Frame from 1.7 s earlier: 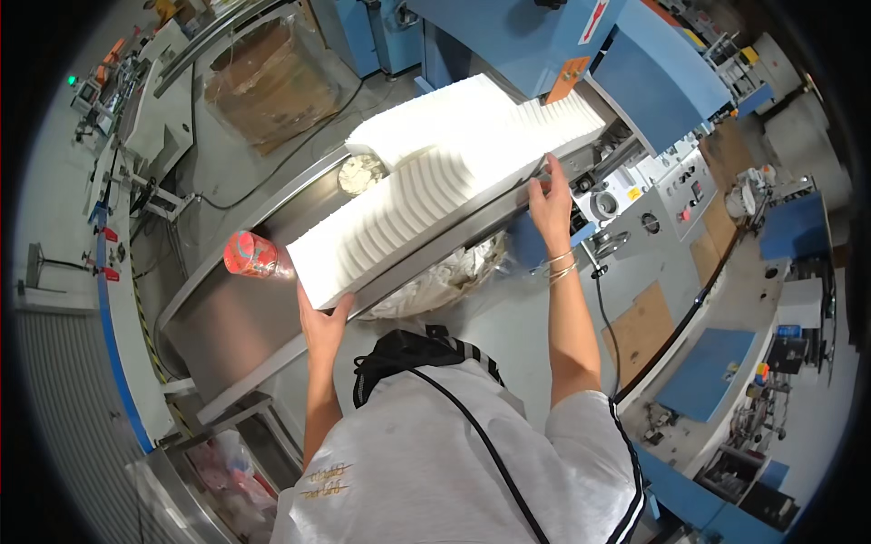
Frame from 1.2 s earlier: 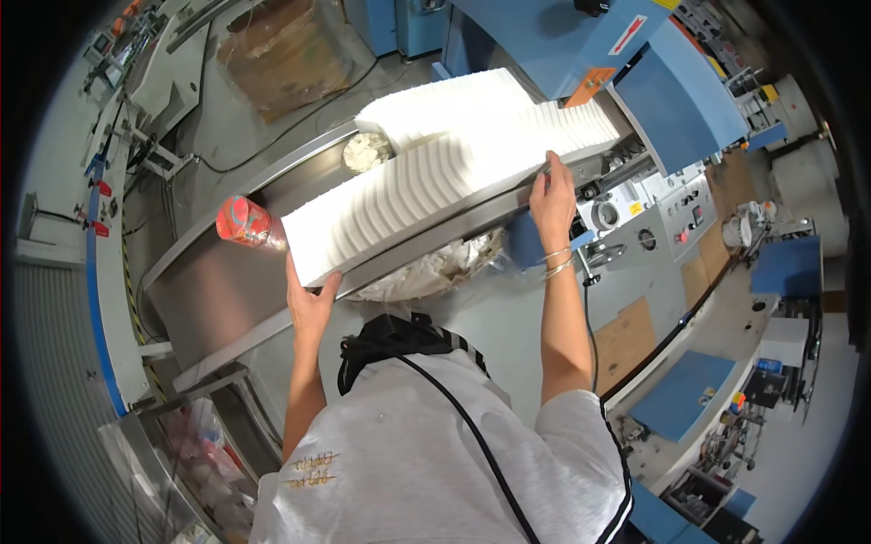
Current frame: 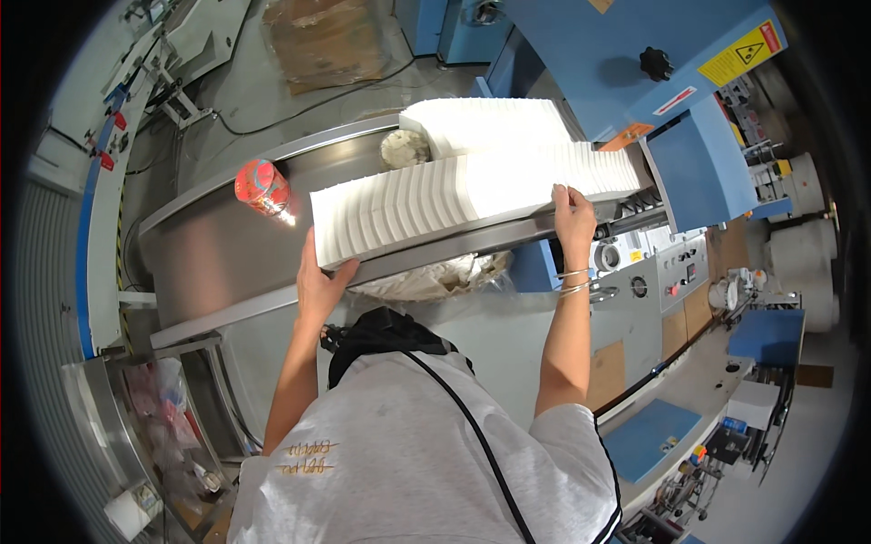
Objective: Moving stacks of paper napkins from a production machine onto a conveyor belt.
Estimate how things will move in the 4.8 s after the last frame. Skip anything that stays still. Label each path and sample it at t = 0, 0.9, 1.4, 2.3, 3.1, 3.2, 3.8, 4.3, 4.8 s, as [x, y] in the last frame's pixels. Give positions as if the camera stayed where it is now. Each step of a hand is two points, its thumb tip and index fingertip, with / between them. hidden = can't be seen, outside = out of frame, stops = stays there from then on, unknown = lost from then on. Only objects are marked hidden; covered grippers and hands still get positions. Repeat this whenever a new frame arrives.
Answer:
long row of white napkins: [449, 197] [400, 208] [254, 240] [289, 224] [283, 227] [279, 231] [263, 246] [237, 236] [102, 363]
red can: [265, 190] [265, 190] [265, 190] [407, 148] [522, 193] [522, 193] [522, 193] [522, 193] hidden
left hand: [350, 262]/[316, 224] [324, 238]/[316, 218] [192, 287]/[192, 275] [198, 278]/[194, 264] [190, 276]/[199, 273] [190, 274]/[201, 272] [183, 266]/[194, 266] [190, 288]/[200, 275] [105, 412]/[99, 401]
right hand: [558, 188]/[568, 191] [496, 204]/[515, 193] [323, 231]/[357, 192] [378, 164]/[433, 119] [423, 170]/[432, 187] [395, 168]/[407, 187] [364, 179]/[381, 185] [316, 200]/[343, 188] [101, 305]/[101, 277]

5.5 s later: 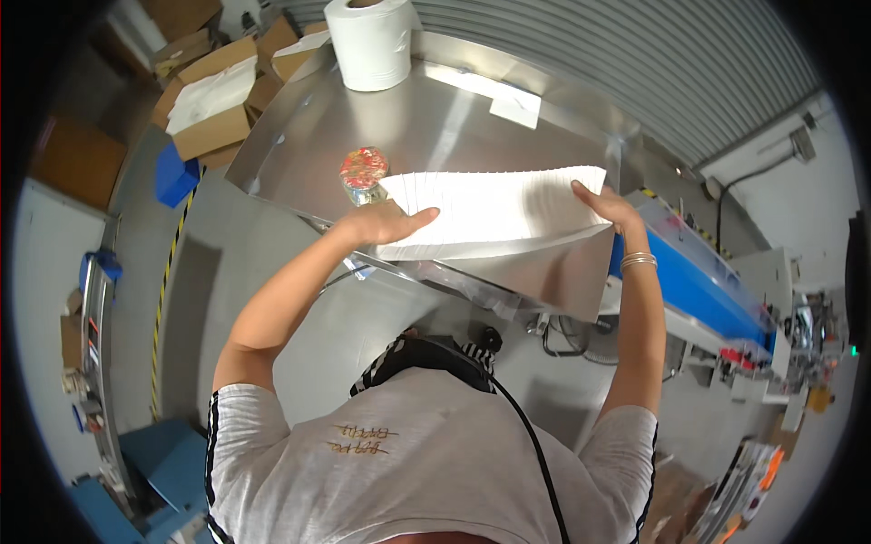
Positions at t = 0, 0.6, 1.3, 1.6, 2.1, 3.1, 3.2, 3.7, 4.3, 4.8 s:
long row of white napkins: [493, 211] [518, 225] [500, 236] [525, 240] [521, 237] [522, 235] [525, 232] [528, 235] [522, 234] [516, 231]
small white napkin stack: hidden hidden hidden hidden [684, 279] [730, 287] stops
small white napkin stack: hidden hidden hidden hidden hidden [725, 283] [732, 287] [712, 283] [723, 291] [773, 316]
left hand: [440, 212]/[407, 222] [595, 306]/[592, 300] [603, 292]/[603, 279] [631, 333]/[633, 313] [591, 293]/[606, 272] [578, 295]/[595, 278] [579, 295]/[597, 280] [573, 289]/[587, 264] [567, 287]/[584, 268] [561, 281]/[572, 260]
right hand: [572, 180]/[580, 185] [448, 173]/[441, 132] [607, 237]/[598, 207] [595, 281]/[598, 248] [601, 279]/[605, 251] [639, 272]/[652, 247] [606, 286]/[608, 257] [629, 265]/[621, 258] [670, 271]/[681, 262] [640, 245]/[641, 252]

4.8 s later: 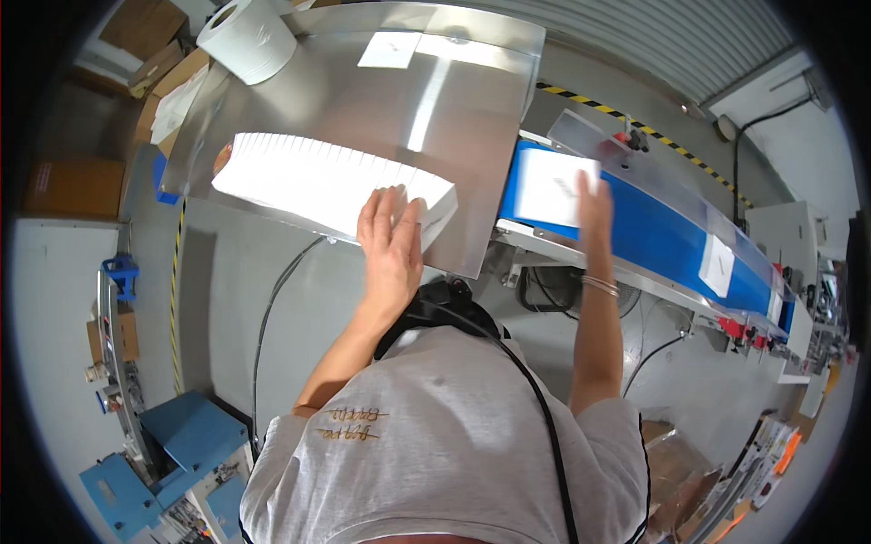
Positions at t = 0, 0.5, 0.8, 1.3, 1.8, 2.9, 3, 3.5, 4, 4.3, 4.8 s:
long row of white napkins: [331, 184] [326, 181] [324, 178] [326, 178] [318, 179] [315, 174] [312, 175] [308, 174] [311, 179] [300, 175] [308, 171]
small white napkin stack: [555, 188] [662, 228] [662, 228] [662, 228] [662, 228] hidden hidden hidden hidden hidden hidden
small white napkin stack: hidden hidden [419, 205] [597, 200] [765, 294] [765, 294] [765, 294] [765, 294] hidden hidden hidden
small white napkin stack: hidden hidden hidden hidden [529, 182] [720, 266] [720, 266] [720, 266] [720, 266] [720, 266] hidden
small white napkin stack: hidden hidden hidden hidden hidden [437, 210] [443, 206] [603, 201] stops
small white napkin stack: hidden hidden hidden hidden hidden hidden hidden [400, 192] [539, 180] [769, 295] [769, 295]
small white napkin stack: hidden hidden hidden hidden hidden hidden hidden hidden hidden [350, 191] [539, 180]
left hand: [411, 229]/[416, 202] [409, 232]/[421, 208] [417, 235]/[424, 213] [401, 226]/[408, 203] [393, 224]/[398, 200] [403, 227]/[409, 207] [396, 220]/[395, 200] [389, 223]/[400, 204] [370, 217]/[373, 192] [380, 219]/[389, 198] [362, 209]/[363, 186]
right hand: [574, 177]/[583, 186] [464, 208]/[469, 174] [462, 218]/[460, 185] [581, 189]/[609, 175] [555, 170]/[567, 177] [444, 218]/[442, 190] [466, 203]/[471, 185] [517, 198]/[530, 164] [562, 168]/[573, 178] [511, 192]/[523, 160] [563, 173]/[577, 180]

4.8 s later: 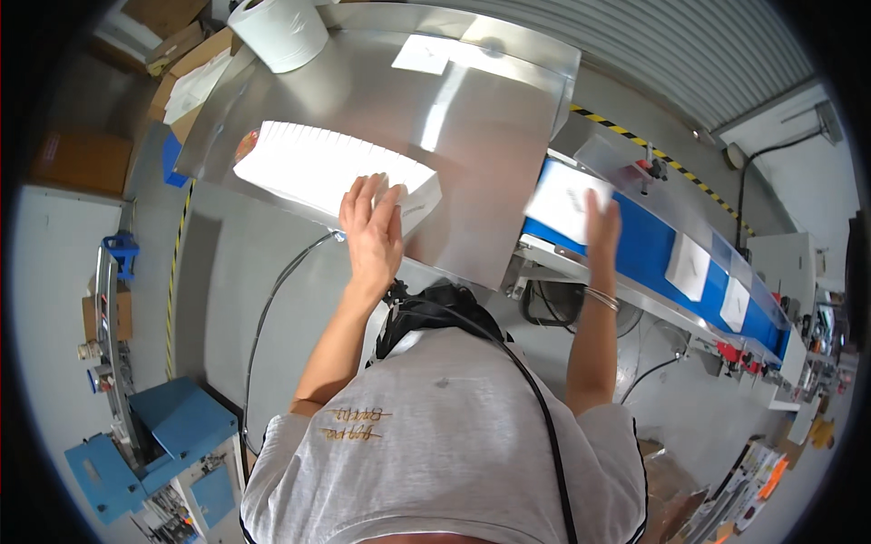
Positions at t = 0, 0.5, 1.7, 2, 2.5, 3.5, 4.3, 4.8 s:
long row of white napkins: [336, 171] [325, 167] [319, 171] [314, 166] [315, 166] [311, 167] [307, 163] [296, 160]
small white napkin stack: [568, 201] [738, 289] [738, 289] [738, 289] [738, 289] hidden hidden hidden
small white napkin stack: hidden [436, 197] [678, 257] [678, 257] [678, 257] [678, 257] hidden hidden
small white napkin stack: hidden hidden [563, 192] [590, 202] [590, 202] [590, 202] [590, 202] hidden
small white napkin stack: hidden hidden hidden [358, 166] [550, 188] [740, 293] stops
small white napkin stack: hidden hidden hidden hidden hidden [572, 195] [678, 242] [678, 242]
small white napkin stack: hidden hidden hidden hidden hidden hidden [584, 205] [631, 226]
left hand: [388, 215]/[393, 192] [400, 216]/[404, 192] [371, 206]/[376, 184] [380, 211]/[390, 191] [363, 201]/[369, 180] [356, 199]/[364, 180] [346, 197]/[352, 177] [343, 190]/[337, 166]
right hand: [580, 192]/[592, 199] [445, 205]/[442, 177] [576, 189]/[588, 192] [463, 197]/[468, 161] [580, 193]/[591, 199] [579, 184]/[604, 183] [597, 193]/[620, 198] [424, 182]/[427, 165]

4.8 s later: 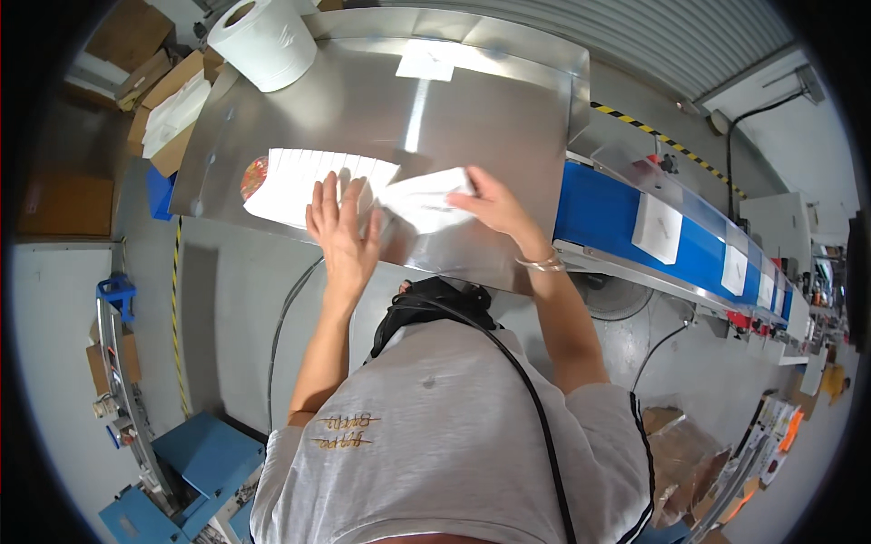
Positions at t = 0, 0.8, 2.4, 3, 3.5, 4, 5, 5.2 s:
long row of white napkins: [317, 186] [312, 183] [310, 185] [306, 187] [295, 183] [302, 187] [303, 179] [302, 179]
small white napkin stack: [429, 200] [749, 289] [749, 289] [749, 289] hidden hidden hidden hidden
small white napkin stack: hidden [368, 209] [742, 273] [742, 273] [742, 273] [742, 273] hidden hidden
small white napkin stack: hidden hidden [267, 201] [485, 187] [750, 281] stops
small white napkin stack: hidden hidden hidden hidden [315, 183] [508, 185] [703, 254] [703, 254]
small white napkin stack: hidden hidden hidden hidden hidden hidden [517, 181] [583, 193]
left hand: [373, 214]/[364, 188] [369, 222]/[374, 196] [350, 210]/[353, 190] [330, 204]/[328, 182] [338, 210]/[343, 190] [320, 202]/[321, 179] [310, 202]/[310, 181] [316, 202]/[319, 183]
right hand: [453, 196]/[453, 178] [418, 208]/[415, 178] [574, 178]/[601, 164] [532, 176]/[528, 172] [438, 186]/[437, 155] [550, 181]/[556, 178] [572, 184]/[567, 178] [601, 182]/[633, 175]

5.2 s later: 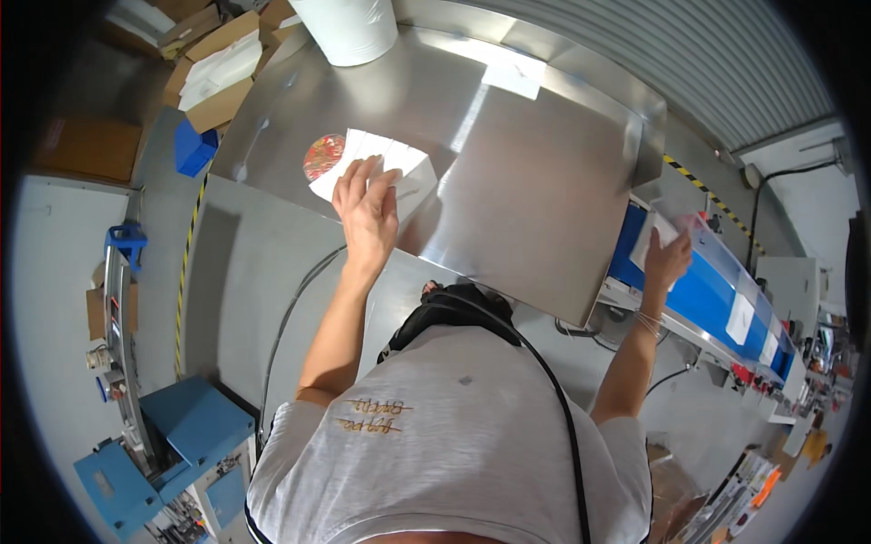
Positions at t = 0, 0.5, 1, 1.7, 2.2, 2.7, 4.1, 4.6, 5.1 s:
long row of white napkins: [377, 167] [367, 159] [381, 164] [370, 167] [380, 162] [367, 152] [534, 202] [534, 216] [592, 259]
small white napkin stack: [656, 245] [775, 342] [775, 342] [775, 342] [775, 342] hidden hidden hidden hidden
small white napkin stack: hidden [440, 195] [653, 243] [722, 295] [722, 295] [722, 295] hidden hidden hidden
small white napkin stack: hidden hidden hidden [527, 200] [792, 359] [792, 359] [792, 359] [792, 359] hidden
small white napkin stack: hidden hidden hidden hidden [401, 168] [446, 176] [725, 299] stops
small white napkin stack: hidden hidden hidden hidden hidden hidden [596, 244] [664, 255] [738, 311]
left hand: [388, 194]/[396, 175] [383, 188]/[372, 163] [377, 191]/[385, 173] [362, 181]/[361, 160] [370, 189]/[377, 172] [364, 183]/[346, 158] [520, 239]/[535, 222] [511, 231]/[518, 209] [566, 251]/[575, 239]
right hand: [651, 226]/[680, 224] [443, 186]/[447, 171] [659, 234]/[690, 236] [506, 183]/[514, 177] [591, 201]/[609, 186] [458, 164]/[460, 159] [556, 235]/[558, 204] [677, 248]/[677, 251] [615, 254]/[604, 226]

